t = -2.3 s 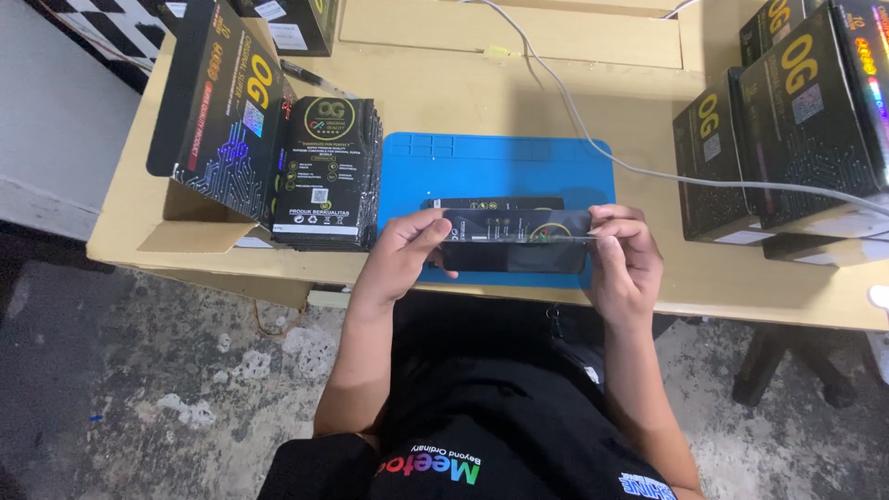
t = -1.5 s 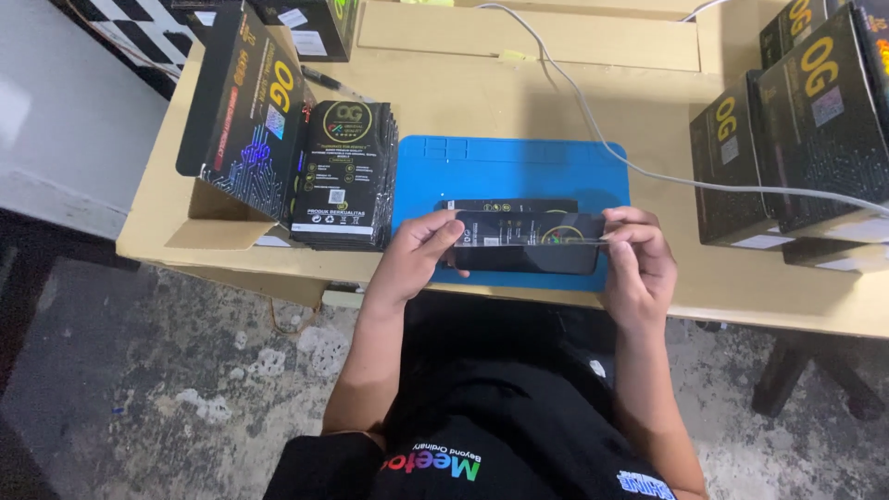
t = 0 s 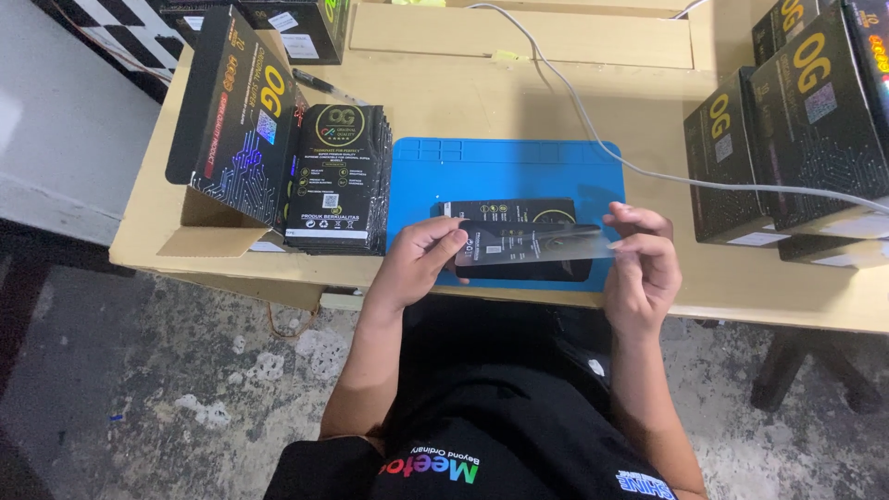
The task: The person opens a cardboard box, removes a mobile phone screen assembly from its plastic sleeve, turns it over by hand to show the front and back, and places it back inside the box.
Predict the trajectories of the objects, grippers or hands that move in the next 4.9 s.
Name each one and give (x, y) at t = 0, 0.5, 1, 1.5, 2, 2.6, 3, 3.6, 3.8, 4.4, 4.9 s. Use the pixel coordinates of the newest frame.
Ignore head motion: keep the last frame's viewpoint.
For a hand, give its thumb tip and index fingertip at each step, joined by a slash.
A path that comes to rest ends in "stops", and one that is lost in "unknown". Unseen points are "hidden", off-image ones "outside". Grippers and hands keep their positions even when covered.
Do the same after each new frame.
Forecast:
phone screen assembly with printed film: (529, 247) (530, 246) (528, 251) (524, 252) (524, 253) (523, 254) (522, 254) (521, 255) (521, 256) (507, 217) (507, 190)
left hand: (461, 233)/(479, 232) (455, 232)/(472, 231) (454, 231)/(471, 233) (446, 228)/(460, 232) (449, 228)/(461, 234) (449, 227)/(462, 236) (450, 229)/(463, 236) (453, 229)/(468, 235) (452, 231)/(467, 237) (452, 221)/(468, 211) (452, 228)/(455, 214)
right hand: (626, 241)/(617, 253) (625, 249)/(615, 263) (617, 265)/(607, 277) (608, 272)/(601, 286) (603, 280)/(597, 294) (600, 287)/(595, 297) (600, 299)/(588, 304) (607, 322)/(585, 308) (606, 306)/(586, 304) (635, 260)/(619, 268) (587, 252)/(584, 252)

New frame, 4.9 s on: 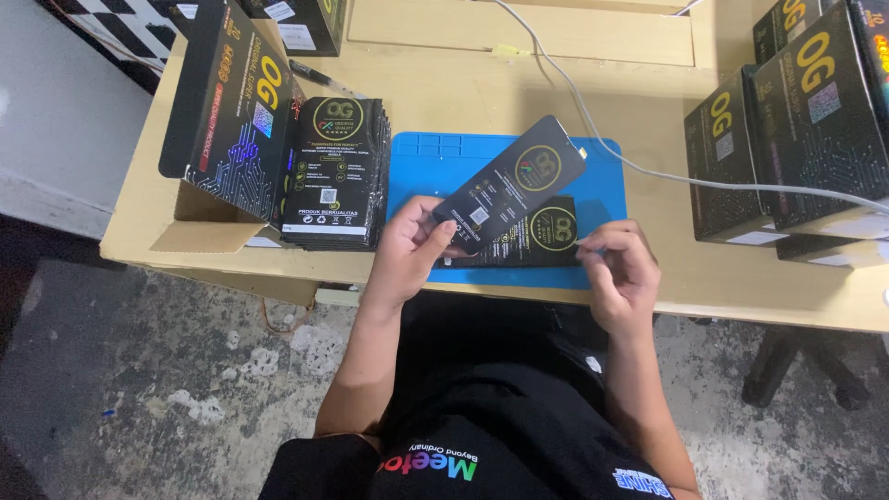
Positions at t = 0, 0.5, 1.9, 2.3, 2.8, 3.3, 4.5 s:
phone screen assembly with printed film: (508, 187) (505, 184) (518, 194) (504, 178) (527, 173) (527, 184) (523, 196)
left hand: (452, 225)/(456, 211) (452, 226)/(452, 214) (469, 246)/(465, 226) (460, 238)/(453, 209) (510, 243)/(501, 207) (494, 240)/(495, 213) (471, 220)/(497, 197)
right hand: (588, 250)/(586, 251) (539, 274)/(526, 235) (564, 226)/(576, 164) (556, 234)/(548, 233) (517, 241)/(514, 206) (515, 248)/(512, 221) (508, 259)/(505, 236)

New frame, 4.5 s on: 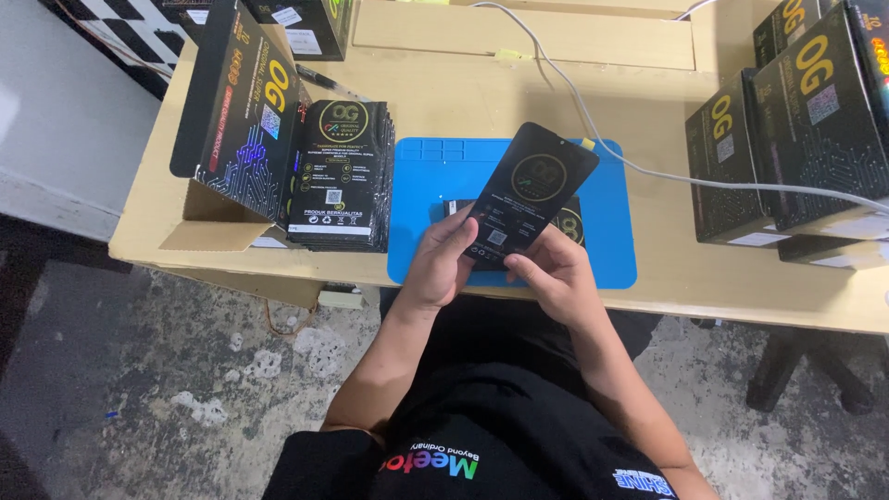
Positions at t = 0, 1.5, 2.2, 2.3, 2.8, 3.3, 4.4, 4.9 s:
phone screen assembly with printed film: (525, 196) (481, 224) (504, 204) (503, 206) (505, 202) (502, 201) (519, 195) (523, 193)
left hand: (474, 219)/(499, 197) (452, 217)/(486, 213) (495, 235)/(501, 217) (494, 228)/(504, 213) (456, 210)/(493, 197) (473, 211)/(492, 203) (500, 246)/(508, 209) (513, 255)/(515, 227)
right hand: (510, 259)/(508, 236) (502, 268)/(487, 249) (510, 260)/(501, 240) (509, 260)/(500, 241) (511, 257)/(503, 236) (508, 258)/(500, 233) (520, 251)/(512, 231) (528, 239)/(523, 223)

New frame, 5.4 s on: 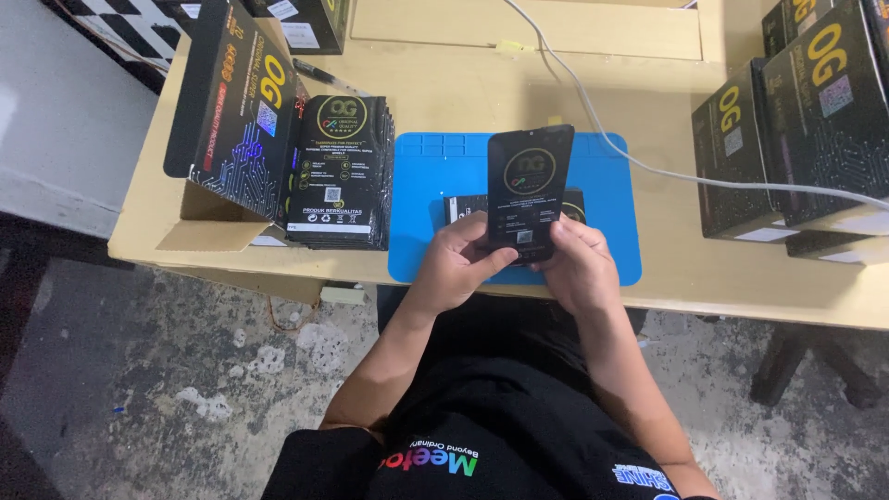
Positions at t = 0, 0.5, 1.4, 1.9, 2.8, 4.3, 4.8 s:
phone screen assembly with printed film: (528, 192) (518, 187) (520, 191) (525, 191) (528, 199) (547, 221) (553, 228)
left hand: (516, 251)/(519, 232) (511, 243)/(516, 223) (509, 245)/(515, 220) (513, 250)/(518, 228) (515, 249)/(519, 233) (516, 272)/(518, 256) (521, 274)/(520, 267)
right hand: (555, 229)/(531, 224) (527, 241)/(519, 229) (541, 238)/(524, 227) (540, 237)/(527, 208) (547, 235)/(529, 213) (572, 229)/(562, 200) (593, 217)/(564, 202)

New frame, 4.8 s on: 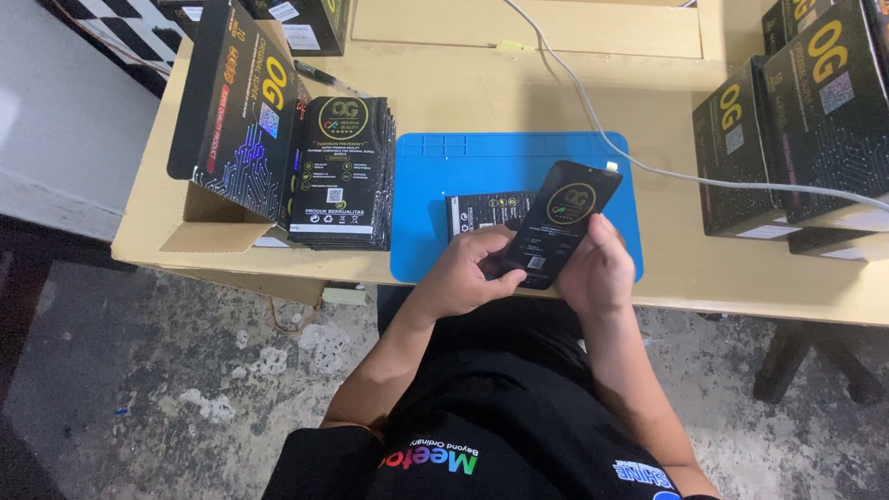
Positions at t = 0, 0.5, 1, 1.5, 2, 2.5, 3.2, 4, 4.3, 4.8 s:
phone screen assembly with printed film: (554, 226) (547, 232) (517, 260) (512, 262) (507, 264) (510, 262) (510, 262) (544, 237) (546, 245) (546, 245)
left hand: (523, 272)/(522, 265) (534, 274)/(522, 266) (494, 246)/(501, 199) (494, 236)/(509, 219) (480, 233)/(496, 223) (487, 233)/(503, 224) (481, 226)/(502, 208) (524, 277)/(532, 249) (518, 281)/(527, 264) (515, 279)/(517, 274)
right hand: (595, 214)/(566, 200) (562, 238)/(555, 213) (532, 259)/(522, 234) (528, 264)/(516, 237) (522, 265)/(509, 240) (523, 264)/(511, 239) (525, 264)/(512, 237) (566, 237)/(561, 208) (589, 220)/(576, 203) (609, 206)/(574, 183)

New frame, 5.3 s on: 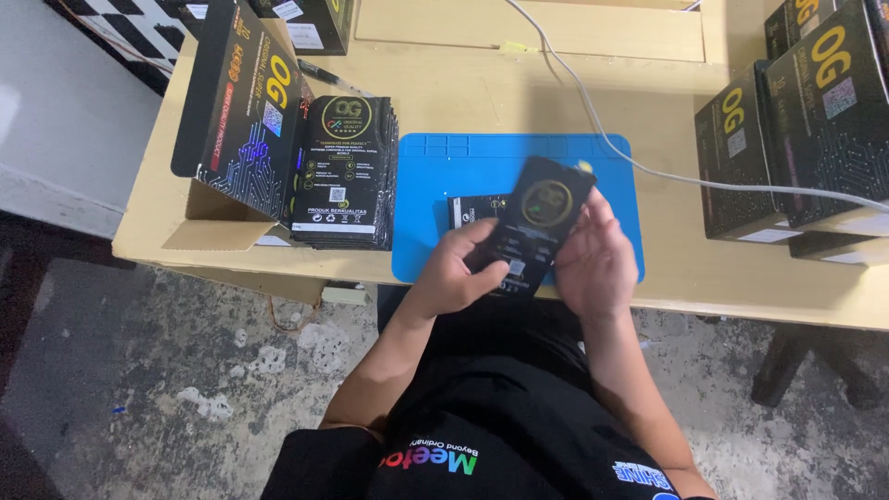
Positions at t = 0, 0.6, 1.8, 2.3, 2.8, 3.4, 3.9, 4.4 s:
phone screen assembly with printed film: (533, 226) (504, 186) (463, 166) (473, 174) (480, 176) (476, 175) (477, 170) (463, 164)
left hand: (506, 267)/(521, 242) (503, 232)/(491, 182) (468, 251)/(456, 177) (478, 271)/(472, 183) (479, 275)/(478, 188) (477, 272)/(476, 184) (472, 249)/(480, 186) (467, 237)/(469, 178)
right hand: (614, 221)/(583, 180) (529, 253)/(519, 234) (489, 291)/(477, 245) (506, 298)/(482, 262) (509, 295)/(485, 260) (512, 299)/(488, 265) (503, 299)/(480, 265) (498, 316)/(470, 293)

